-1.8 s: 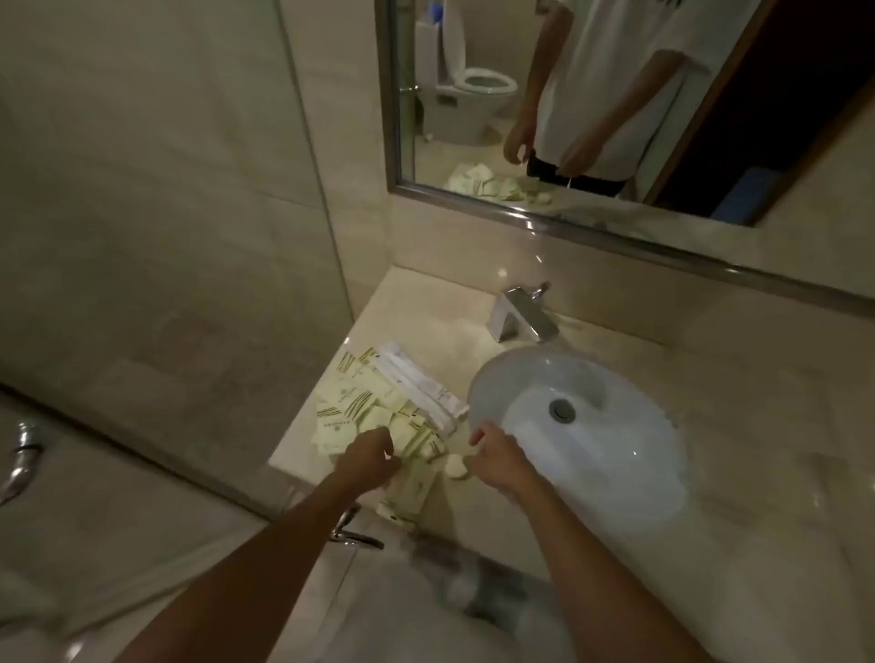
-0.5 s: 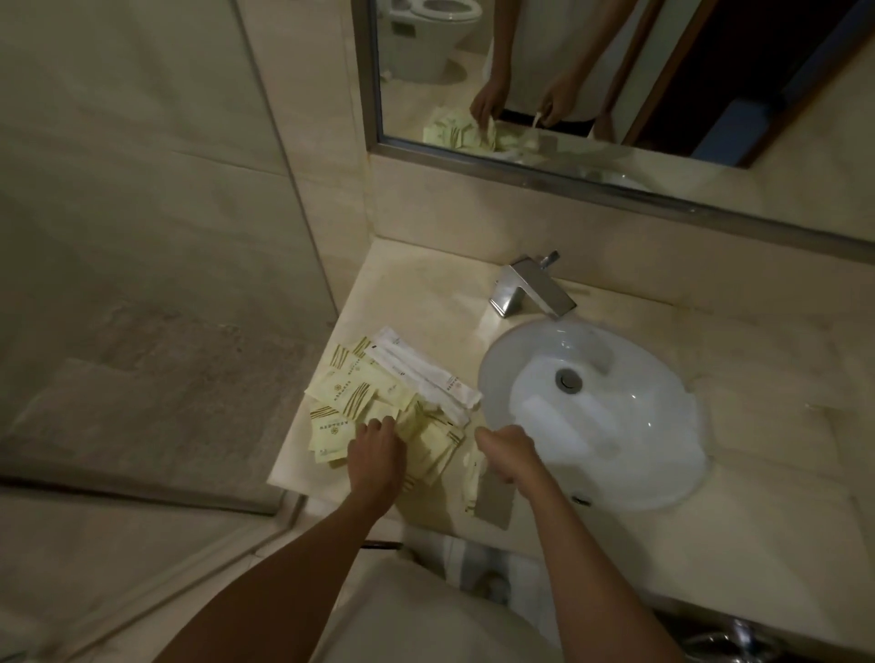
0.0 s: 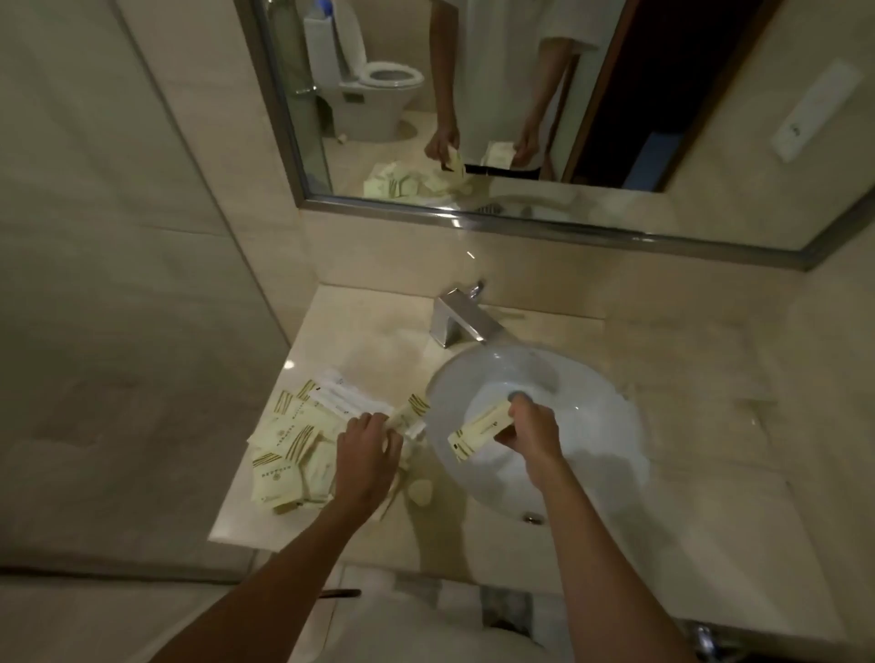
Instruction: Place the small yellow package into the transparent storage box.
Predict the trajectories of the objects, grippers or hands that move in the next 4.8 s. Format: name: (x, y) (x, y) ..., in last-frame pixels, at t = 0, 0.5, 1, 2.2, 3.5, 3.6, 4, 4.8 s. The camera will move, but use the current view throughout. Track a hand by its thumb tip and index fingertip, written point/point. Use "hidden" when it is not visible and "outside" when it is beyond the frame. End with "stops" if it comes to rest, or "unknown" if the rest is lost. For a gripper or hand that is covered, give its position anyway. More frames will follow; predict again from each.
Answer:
small yellow packet: (481, 428) (709, 431) (701, 443) (682, 436) hidden hidden hidden hidden
small yellow packet: (409, 414) (586, 405) (626, 407) (665, 415) (687, 436) (688, 436) (670, 431) (670, 431)
left hand: (393, 429)/(390, 432) (571, 419)/(566, 413) (611, 414)/(604, 404) (645, 411)/(651, 400) (673, 438)/(679, 410) (675, 437)/(680, 407) (637, 394)/(629, 392) (372, 456)/(373, 457)
right hand: (514, 408)/(498, 409) (733, 415)/(722, 426) (729, 433)/(731, 435) (703, 442)/(709, 446) (735, 429)/(733, 435) (734, 427)/(735, 432) (695, 405)/(693, 410) (456, 428)/(458, 434)

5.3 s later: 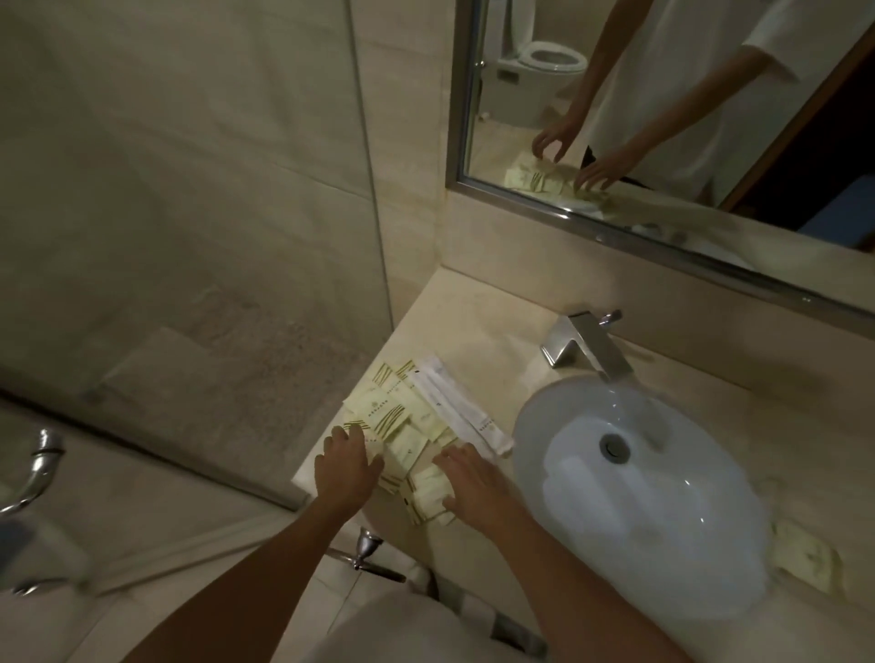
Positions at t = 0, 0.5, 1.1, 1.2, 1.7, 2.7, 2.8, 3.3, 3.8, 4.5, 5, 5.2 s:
small yellow packet: (432, 491) (427, 487) (451, 462) (475, 460) (690, 510) (830, 548) (833, 554) hidden hidden hidden hidden hidden
small yellow packet: (358, 446) (358, 448) (367, 420) (398, 417) (608, 454) (778, 490) (782, 500) (835, 558) (845, 570) (823, 577) stops
left hand: (382, 456)/(360, 437) (373, 456)/(336, 436) (376, 433)/(370, 442) (404, 434)/(396, 439) (609, 476)/(598, 471) (762, 488)/(768, 475) (767, 495)/(770, 483) (826, 538)/(819, 526) (845, 585)/(858, 532) (807, 579)/(859, 568) (810, 571)/(851, 574) (800, 570)/(859, 568)
right hand: (446, 495)/(436, 454) (447, 489)/(437, 458) (461, 470)/(468, 465) (482, 463)/(496, 464) (704, 522)/(715, 528) (828, 595)/(824, 575) (849, 592)/(842, 574) outside outside outside outside outside

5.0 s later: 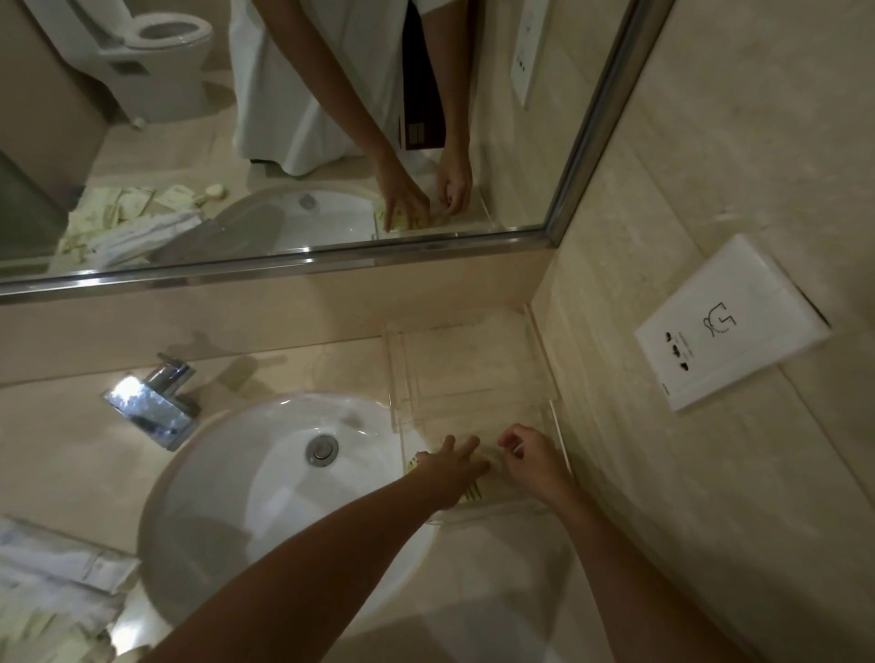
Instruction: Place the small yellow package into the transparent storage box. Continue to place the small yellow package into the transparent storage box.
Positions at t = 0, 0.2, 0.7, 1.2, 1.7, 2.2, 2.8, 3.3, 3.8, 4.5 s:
small yellow packet: outside outside outside outside outside outside outside outside outside (327, 506)
small yellow packet: outside outside outside outside outside outside outside outside outside (189, 530)
left hand: (448, 489)/(482, 464) (442, 493)/(483, 456) (396, 478)/(408, 437) (180, 546)/(191, 539) outside outside outside outside outside (195, 533)/(204, 491)
right hand: (501, 452)/(499, 448) (500, 454)/(495, 449) (472, 442)/(463, 441) (294, 493)/(289, 496) (47, 629)/(59, 631) outside outside outside/(14, 656) outside (326, 516)/(333, 512)

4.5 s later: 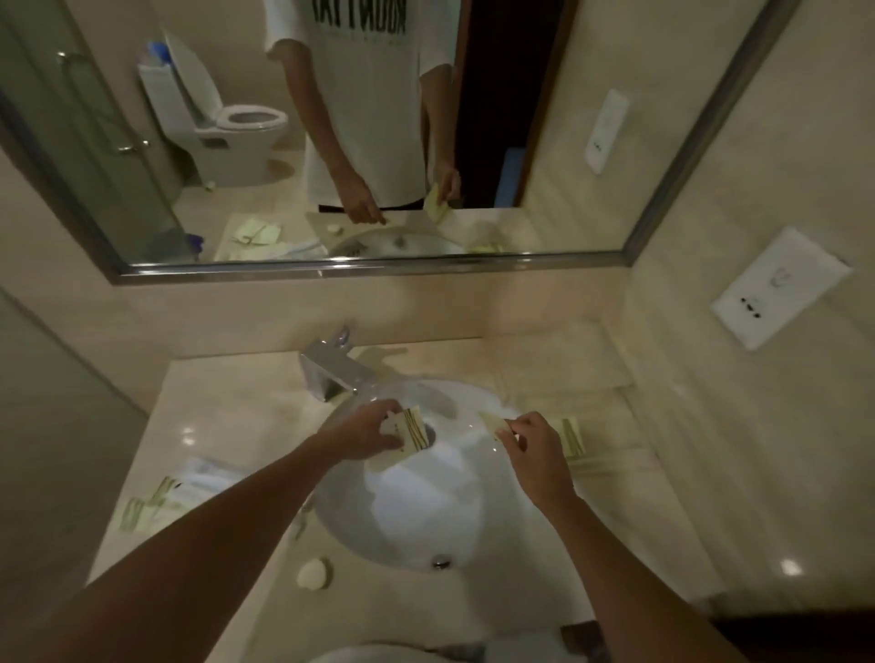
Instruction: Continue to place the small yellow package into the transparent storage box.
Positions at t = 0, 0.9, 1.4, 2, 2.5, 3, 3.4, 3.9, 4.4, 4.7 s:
small yellow packet: (498, 427) (624, 425) (609, 426) (607, 435) (607, 430) hidden hidden hidden hidden hidden
small yellow packet: (399, 437) (530, 391) (554, 386) (595, 399) (603, 398) (619, 423) (612, 433) stops
left hand: (400, 442)/(399, 416) (533, 382)/(529, 381) (557, 380)/(553, 379) (595, 395)/(591, 394) (598, 390)/(596, 387) (608, 410)/(610, 404) (600, 423)/(602, 409) (583, 404)/(588, 402) (467, 413)/(469, 417) (350, 471)/(356, 473)
right hand: (502, 430)/(502, 432) (618, 422)/(618, 424) (613, 439)/(616, 439) (616, 445)/(630, 424) (613, 430)/(623, 414) (652, 423)/(649, 416) (646, 419)/(645, 424) (634, 406)/(632, 410) (545, 408)/(542, 409) (444, 451)/(438, 433)

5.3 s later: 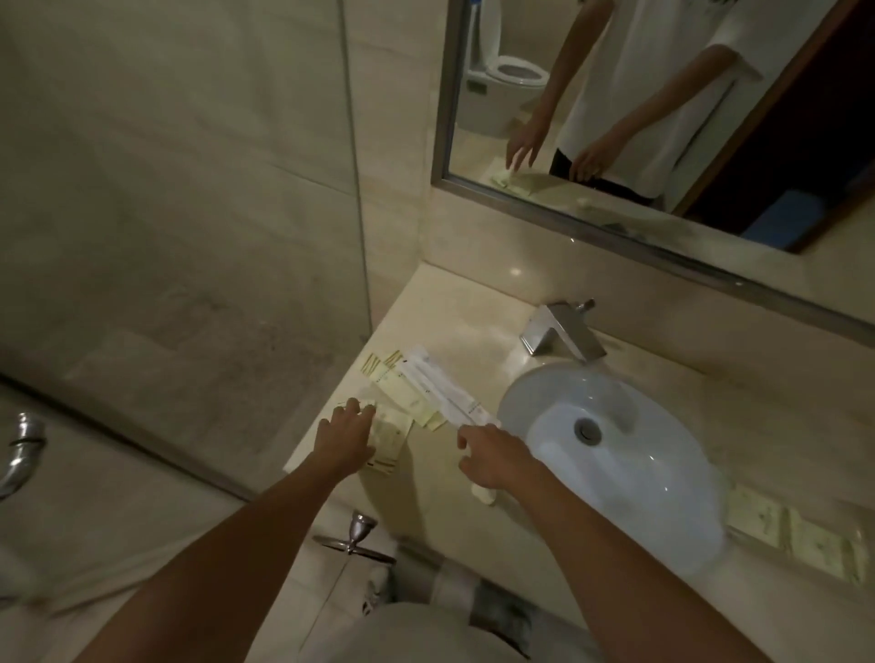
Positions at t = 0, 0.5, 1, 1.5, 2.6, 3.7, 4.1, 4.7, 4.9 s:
small yellow packet: (358, 435) (358, 435) (337, 418) (338, 428) (753, 481) (851, 524) outside (861, 551) (856, 554)
small yellow packet: (388, 437) (388, 437) (375, 446) (393, 438) (853, 551) (856, 552) outside hidden hidden
left hand: (375, 447)/(371, 410) (352, 447)/(361, 390) (329, 432)/(328, 394) (329, 411)/(326, 413) (719, 462)/(705, 477) (827, 495)/(824, 492) (849, 531)/(852, 531) (839, 553)/(834, 513) (832, 558)/(824, 520)
right hand: (464, 454)/(463, 443) (423, 454)/(422, 446) (379, 444)/(385, 408) (393, 429)/(405, 413) (856, 562)/(859, 562) (872, 582)/(874, 588) outside outside outside

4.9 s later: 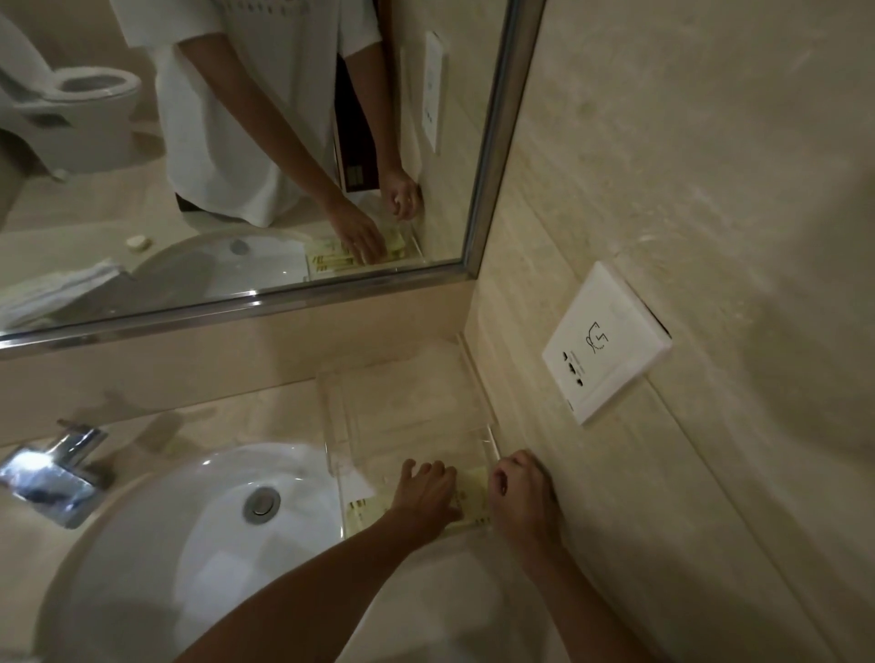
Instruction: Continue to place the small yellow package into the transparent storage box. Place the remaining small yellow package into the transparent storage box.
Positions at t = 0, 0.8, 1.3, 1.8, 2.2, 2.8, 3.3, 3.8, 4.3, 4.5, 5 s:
small yellow packet: (466, 496) (432, 519) stops
long yellow packet: outside outside outside outside outside outside outside outside outside (110, 587) (272, 517)
long yellow packet: outside outside outside outside outside outside outside outside (123, 585) (247, 583) (418, 477)
left hand: (459, 508)/(448, 468) (330, 496)/(323, 492) (63, 648)/(66, 650) outside outside outside outside outside outside (109, 605)/(101, 566) (273, 508)/(280, 479)
right hand: (499, 474)/(493, 485) (408, 465)/(409, 474) (171, 578)/(192, 594) outside outside outside outside outside (108, 619)/(115, 631) (247, 581)/(256, 591) (444, 478)/(444, 483)

